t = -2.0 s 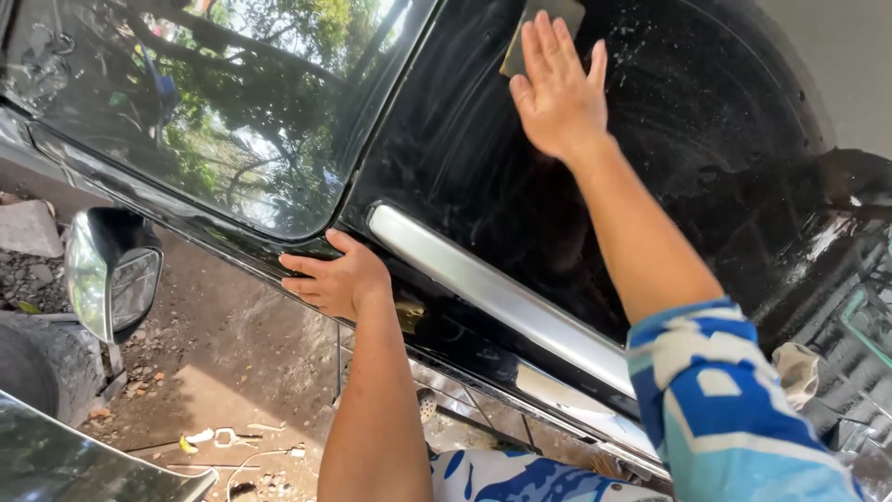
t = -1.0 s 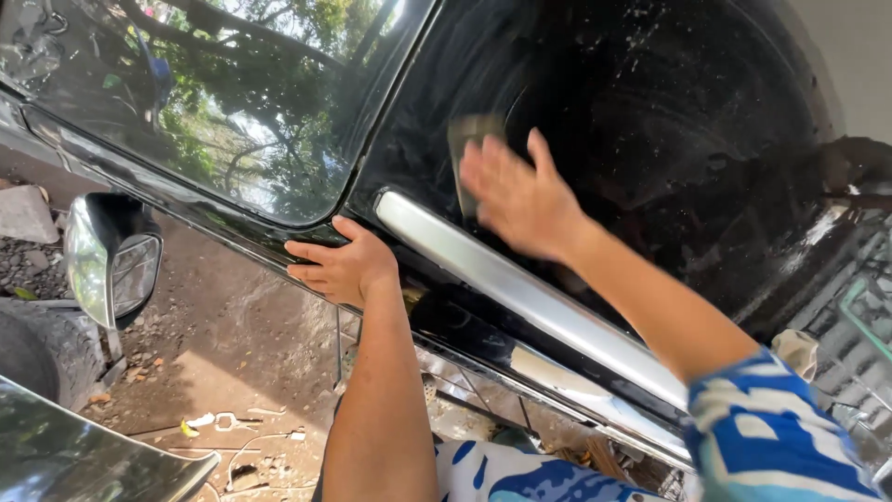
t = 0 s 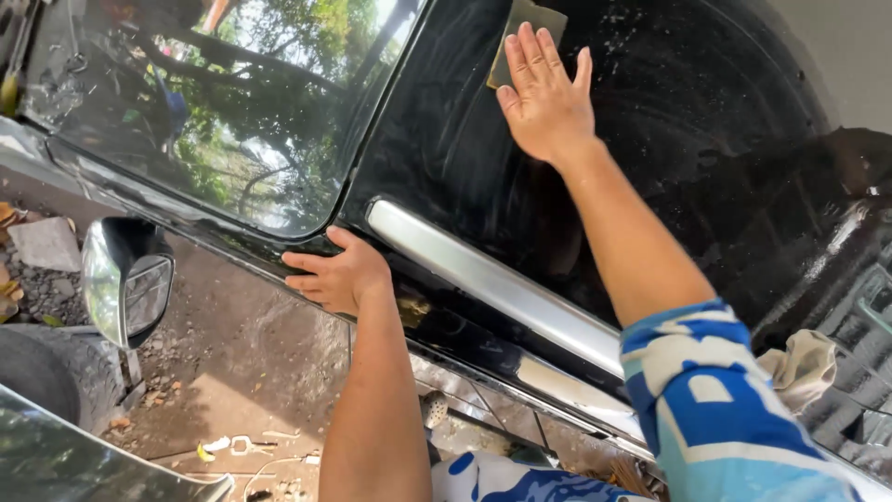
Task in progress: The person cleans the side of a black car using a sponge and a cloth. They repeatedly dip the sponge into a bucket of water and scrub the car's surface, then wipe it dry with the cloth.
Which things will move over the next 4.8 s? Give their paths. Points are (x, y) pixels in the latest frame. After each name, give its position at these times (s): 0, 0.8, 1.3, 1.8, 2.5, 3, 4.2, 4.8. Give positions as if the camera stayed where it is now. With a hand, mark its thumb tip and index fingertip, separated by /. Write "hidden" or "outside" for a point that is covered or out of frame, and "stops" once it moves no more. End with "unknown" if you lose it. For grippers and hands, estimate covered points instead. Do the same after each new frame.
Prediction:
yellow sponge wrapped in grey sandpaper: (525, 45) outside outside (448, 65) (447, 175) (420, 71) (636, 289) (665, 325)
left hand: (327, 228)/(279, 261) (328, 222)/(281, 253) (328, 223)/(281, 255) (326, 221)/(278, 253) (321, 225)/(270, 257) (321, 224)/(267, 256) (322, 208)/(270, 236) (670, 345)/(643, 317)
right hand: (490, 114)/(493, 62) (442, 43)/outside (418, 59)/(415, 8) (405, 101)/(403, 53) (449, 220)/(425, 186) (411, 139)/(386, 104) (663, 291)/(682, 273) (693, 343)/(716, 335)

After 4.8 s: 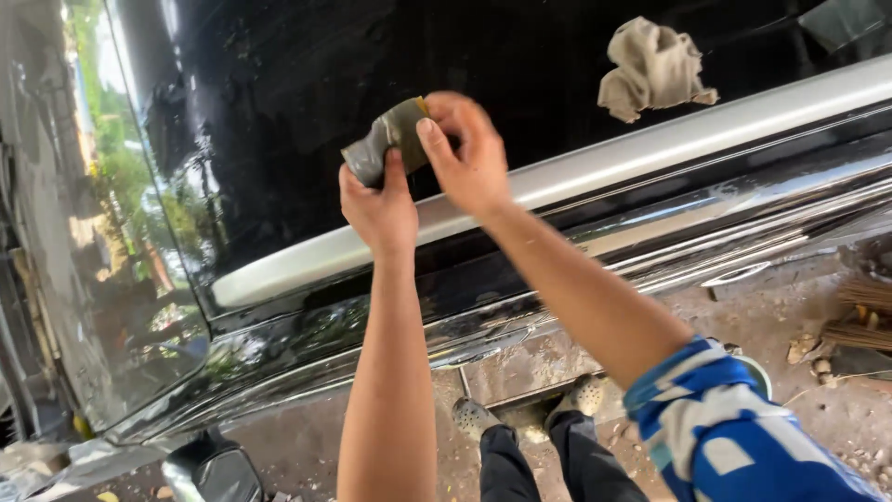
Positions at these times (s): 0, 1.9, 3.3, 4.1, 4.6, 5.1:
yellow sponge wrapped in grey sandpaper: (387, 141) hidden (50, 204) (173, 156) (112, 160) (119, 153)
crumpled beige cloth: (652, 70) (752, 340) hidden (90, 50) (131, 90) (125, 92)
right hand: (427, 124)/(439, 97) (755, 347)/(744, 341) unknown

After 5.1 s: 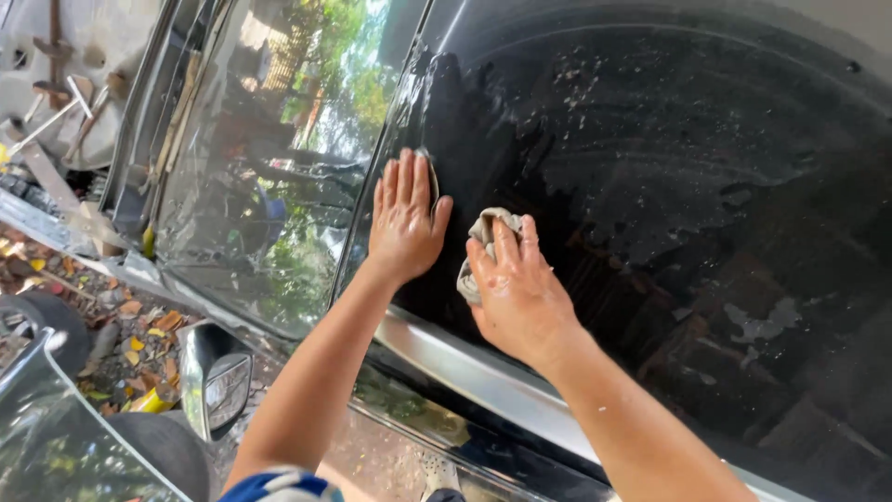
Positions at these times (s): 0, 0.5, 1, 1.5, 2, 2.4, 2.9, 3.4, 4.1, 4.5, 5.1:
yellow sponge wrapped in grey sandpaper: (421, 177) (427, 154) (443, 115) (435, 121) (492, 148) (523, 39) (539, 111) (555, 179) (555, 114) (563, 105) (574, 92)
crumpled beige cloth: (488, 248) (495, 251) (491, 243) (494, 245) (502, 235) (536, 196) (548, 191) (515, 272) (554, 197) (577, 185) (554, 188)
left hand: (449, 186)/(419, 141) (455, 159)/(427, 115) (466, 136)/(447, 85) (465, 124)/(436, 80) (499, 182)/(496, 121) (538, 109)/(530, 52) (584, 249)/(594, 209) (548, 206)/(567, 152) (546, 169)/(562, 115) (578, 191)/(587, 147) (577, 131)/(585, 74)
right hand: (479, 298)/(475, 239) (486, 302)/(478, 240) (488, 292)/(476, 239) (490, 289)/(481, 240) (502, 276)/(493, 250) (523, 243)/(526, 209) (532, 229)/(538, 203) (523, 271)/(517, 264) (539, 237)/(543, 213) (566, 213)/(572, 181) (542, 222)/(549, 184)

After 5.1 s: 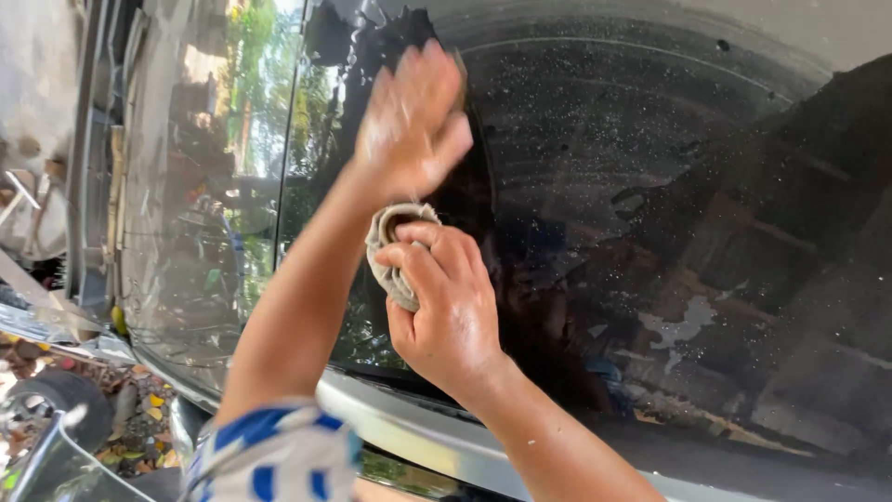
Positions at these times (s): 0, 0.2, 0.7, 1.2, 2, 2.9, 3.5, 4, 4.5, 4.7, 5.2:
yellow sponge wrapped in grey sandpaper: (442, 102) (445, 96) (450, 80) (439, 40) (421, 142) (320, 139) (446, 125) (517, 79) (515, 137) stops
crumpled beige cloth: (399, 251) (406, 249) (407, 249) (408, 247) (427, 250) (444, 248) (453, 229) (507, 212) (489, 212) (473, 229) (470, 154)
left hand: (463, 140)/(453, 75) (462, 149)/(449, 90) (466, 133)/(452, 71) (460, 91)/(438, 29) (420, 176)/(411, 120) (349, 128)/(308, 92) (460, 158)/(445, 91) (510, 83)/(507, 13) (515, 177)/(527, 124) (529, 191)/(530, 119) (511, 215)/(516, 156)
right hand: (400, 288)/(385, 254) (404, 286)/(387, 247) (404, 280)/(392, 247) (408, 283)/(397, 245) (420, 275)/(421, 249) (434, 277)/(438, 252) (446, 258)/(451, 231) (487, 238)/(505, 213) (469, 211)/(520, 171) (471, 215)/(486, 182) (481, 154)/(487, 136)

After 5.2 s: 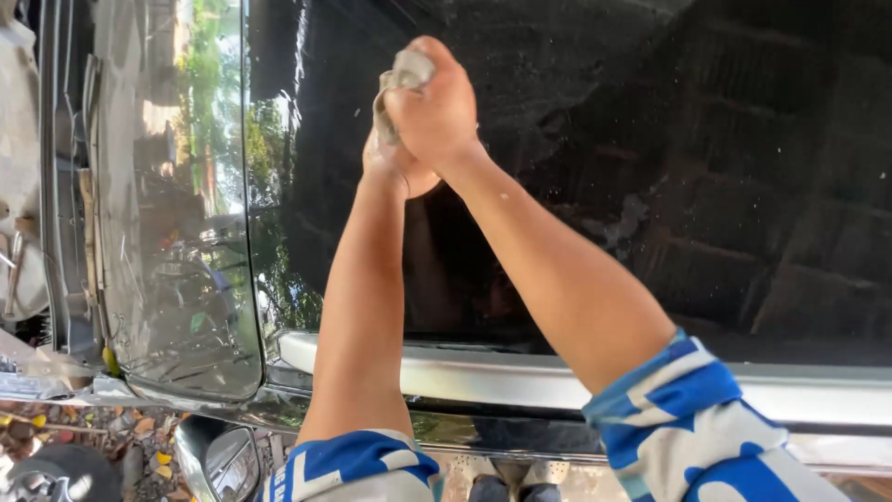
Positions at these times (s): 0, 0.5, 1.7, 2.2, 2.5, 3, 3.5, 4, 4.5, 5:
yellow sponge wrapped in grey sandpaper: (438, 87) (437, 87) (511, 221) (548, 205) (484, 75) (426, 124) (425, 185) (521, 150) (660, 270) (574, 213)
crumpled beige cloth: (400, 92) (572, 250) (576, 203) (612, 159) (608, 166) (604, 167) (613, 168) (600, 177) (629, 159) (600, 179)
left hand: (456, 156)/(449, 105) (457, 125)/(446, 66) (531, 248)/(517, 183) (547, 214)/(539, 147) (510, 144)/(483, 74) (451, 160)/(410, 109) (448, 212)/(399, 164) (527, 192)/(495, 129) (664, 271)/(669, 208) (557, 233)/(568, 176)
right hand: (409, 90)/(410, 73) (592, 262)/(570, 248) (566, 209)/(562, 171) (610, 192)/(608, 131) (599, 223)/(591, 144) (600, 219)/(586, 144) (605, 219)/(596, 145) (616, 202)/(594, 146) (621, 170)/(644, 149) (618, 203)/(610, 177)

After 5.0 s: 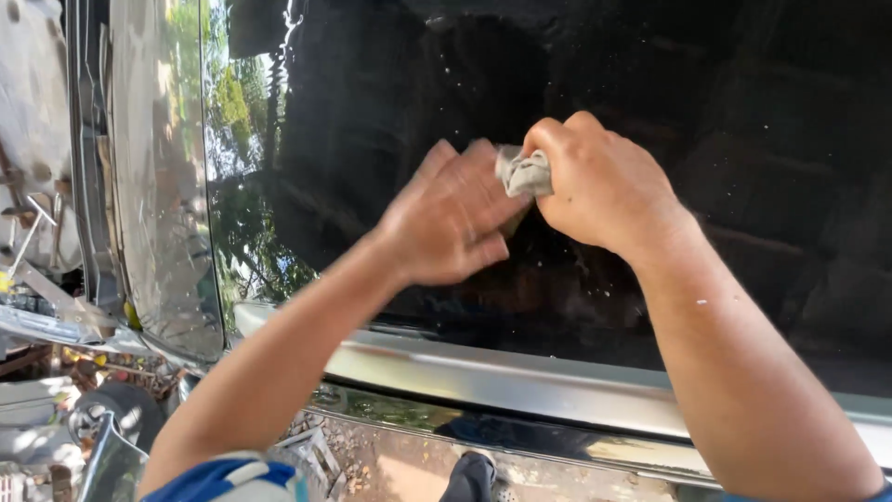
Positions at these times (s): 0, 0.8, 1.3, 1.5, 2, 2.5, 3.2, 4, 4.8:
yellow sponge wrapped in grey sandpaper: (507, 206) (497, 210) (481, 197) (295, 72) (319, 16) (404, 6) outside hidden outside
crumpled beige cloth: (524, 170) (539, 173) (544, 173) (534, 171) (526, 180) (518, 173) (524, 177) (524, 173) (528, 167)
left hand: (488, 227)/(501, 165) (487, 247)/(504, 190) (469, 248)/(472, 175) (339, 93)/(304, 50) (371, 38)/outside outside (512, 24)/outside outside (453, 48)/(436, 2)
right hand: (543, 198)/(536, 168) (553, 180)/(545, 150) (558, 187)/(552, 157) (551, 179)/(549, 146) (546, 190)/(540, 156) (547, 190)/(534, 153) (546, 188)/(534, 156) (549, 185)/(538, 149) (551, 180)/(539, 145)

